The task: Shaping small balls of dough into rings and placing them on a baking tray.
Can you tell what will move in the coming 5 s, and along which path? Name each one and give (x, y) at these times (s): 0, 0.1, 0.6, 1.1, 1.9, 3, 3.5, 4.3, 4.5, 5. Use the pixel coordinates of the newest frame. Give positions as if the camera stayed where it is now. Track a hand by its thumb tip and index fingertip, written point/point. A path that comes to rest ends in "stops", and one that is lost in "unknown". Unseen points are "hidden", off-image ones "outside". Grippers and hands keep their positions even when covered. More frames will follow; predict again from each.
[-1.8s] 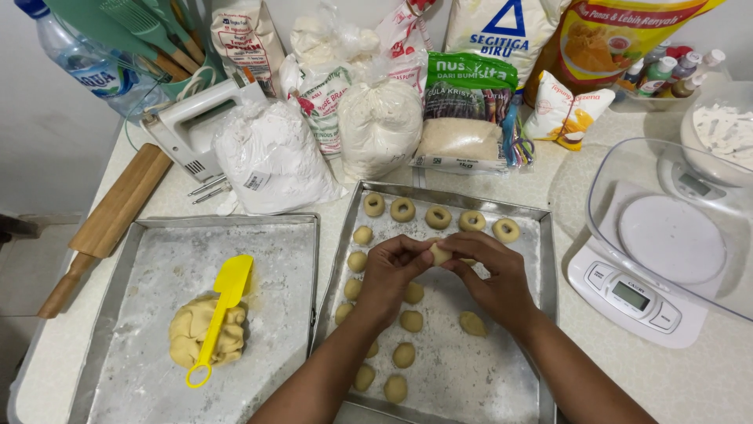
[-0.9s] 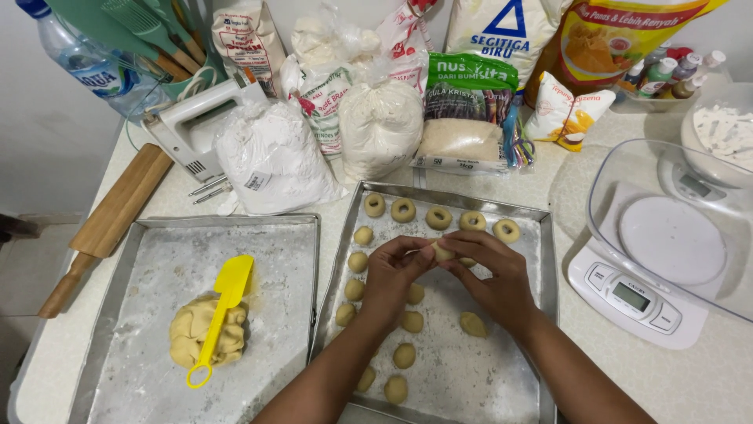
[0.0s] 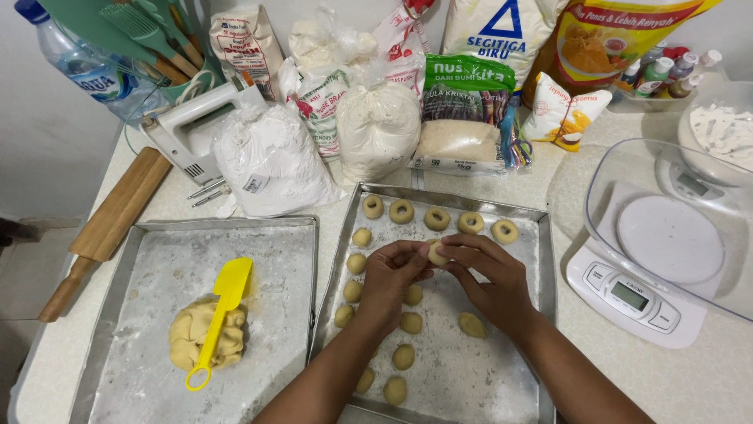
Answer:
small piece of dough: (438, 253) (438, 254) (434, 248) (441, 251) (446, 256) (449, 260) (451, 264) (436, 250) stops
left hand: (431, 246)/(431, 245) (431, 245)/(433, 244) (442, 252)/(431, 236) (447, 259)/(438, 243) (452, 262)/(445, 244) (450, 262)/(448, 245) (453, 266)/(450, 254) (426, 243)/(428, 239) (429, 242)/(432, 233) (432, 247)/(430, 243)
right hand: (444, 259)/(436, 248) (445, 258)/(437, 246) (442, 259)/(438, 237) (445, 256)/(446, 236) (454, 247)/(451, 241) (454, 242)/(450, 244) (455, 243)/(449, 255) (442, 256)/(436, 232) (442, 255)/(435, 230) (442, 262)/(441, 237)

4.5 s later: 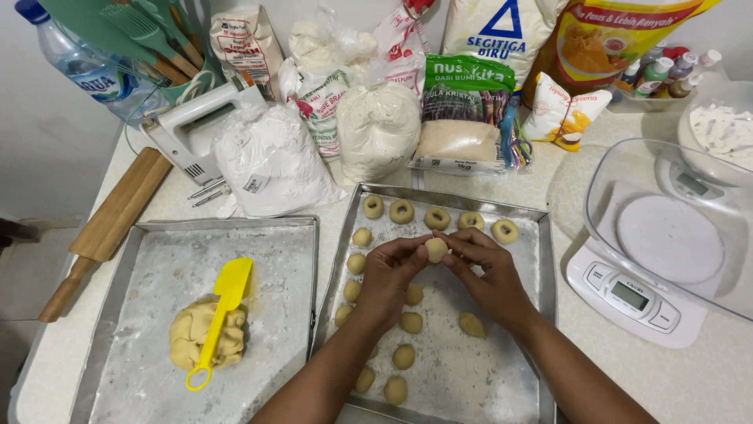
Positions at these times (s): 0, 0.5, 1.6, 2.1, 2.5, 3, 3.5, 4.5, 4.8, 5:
left hand: (429, 243)/(432, 233) (432, 247)/(430, 244) (437, 245)/(432, 247) (439, 256)/(434, 244) (438, 255)/(429, 245) (431, 243)/(432, 239) stops

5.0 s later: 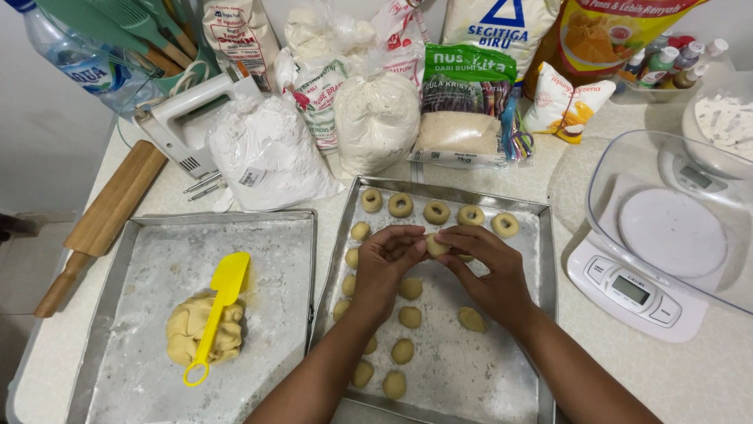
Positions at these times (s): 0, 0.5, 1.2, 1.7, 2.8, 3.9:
left hand: (428, 242)/(425, 228) (428, 241)/(422, 231) (443, 247)/(429, 229) (447, 249)/(435, 236) (440, 246)/(445, 246) (431, 243)/(437, 247)
right hand: (442, 253)/(436, 235) (443, 251)/(435, 236) (443, 251)/(439, 226) (449, 250)/(444, 228) (445, 251)/(437, 229) (453, 241)/(446, 220)

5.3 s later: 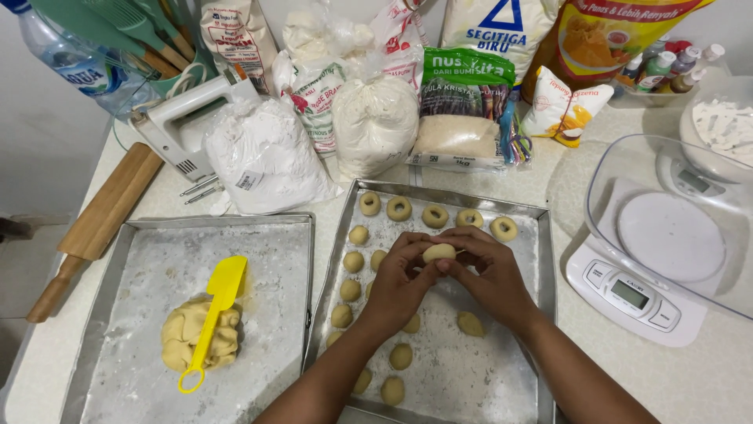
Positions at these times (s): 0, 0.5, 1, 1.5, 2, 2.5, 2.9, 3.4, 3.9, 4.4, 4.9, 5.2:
left hand: (447, 257)/(448, 253) (437, 253)/(443, 256) (439, 257)/(442, 266) (439, 258)/(445, 265) (431, 253)/(444, 265) (419, 243)/(444, 254) (421, 244)/(443, 252) (421, 245)/(443, 254) (435, 256)/(444, 262) stops
right hand: (438, 261)/(433, 238) (436, 259)/(431, 258) (440, 258)/(437, 264) (440, 257)/(439, 260) (439, 259)/(442, 261) (438, 260)/(441, 262) (440, 260)/(443, 262) (440, 260)/(443, 261) (439, 260)/(441, 259) (439, 259)/(441, 260) (436, 263)/(437, 257) (442, 262)/(444, 233)

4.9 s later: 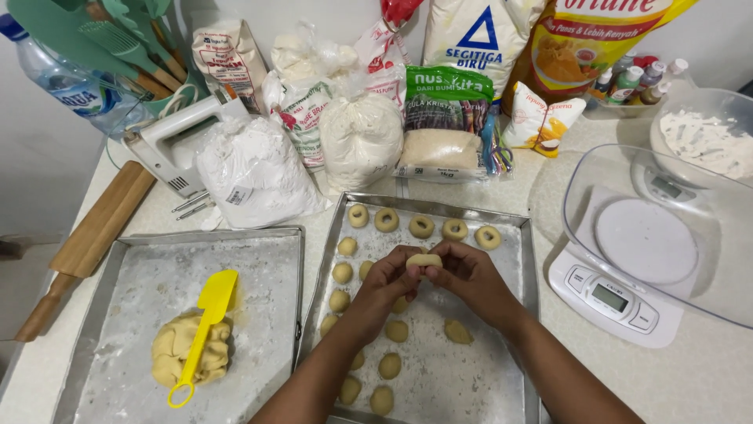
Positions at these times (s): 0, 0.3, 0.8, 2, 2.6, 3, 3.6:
right hand: (421, 271)/(422, 266) (427, 271)/(428, 243) (436, 266)/(434, 256) (436, 264)/(439, 262) (432, 265)/(427, 249) stops

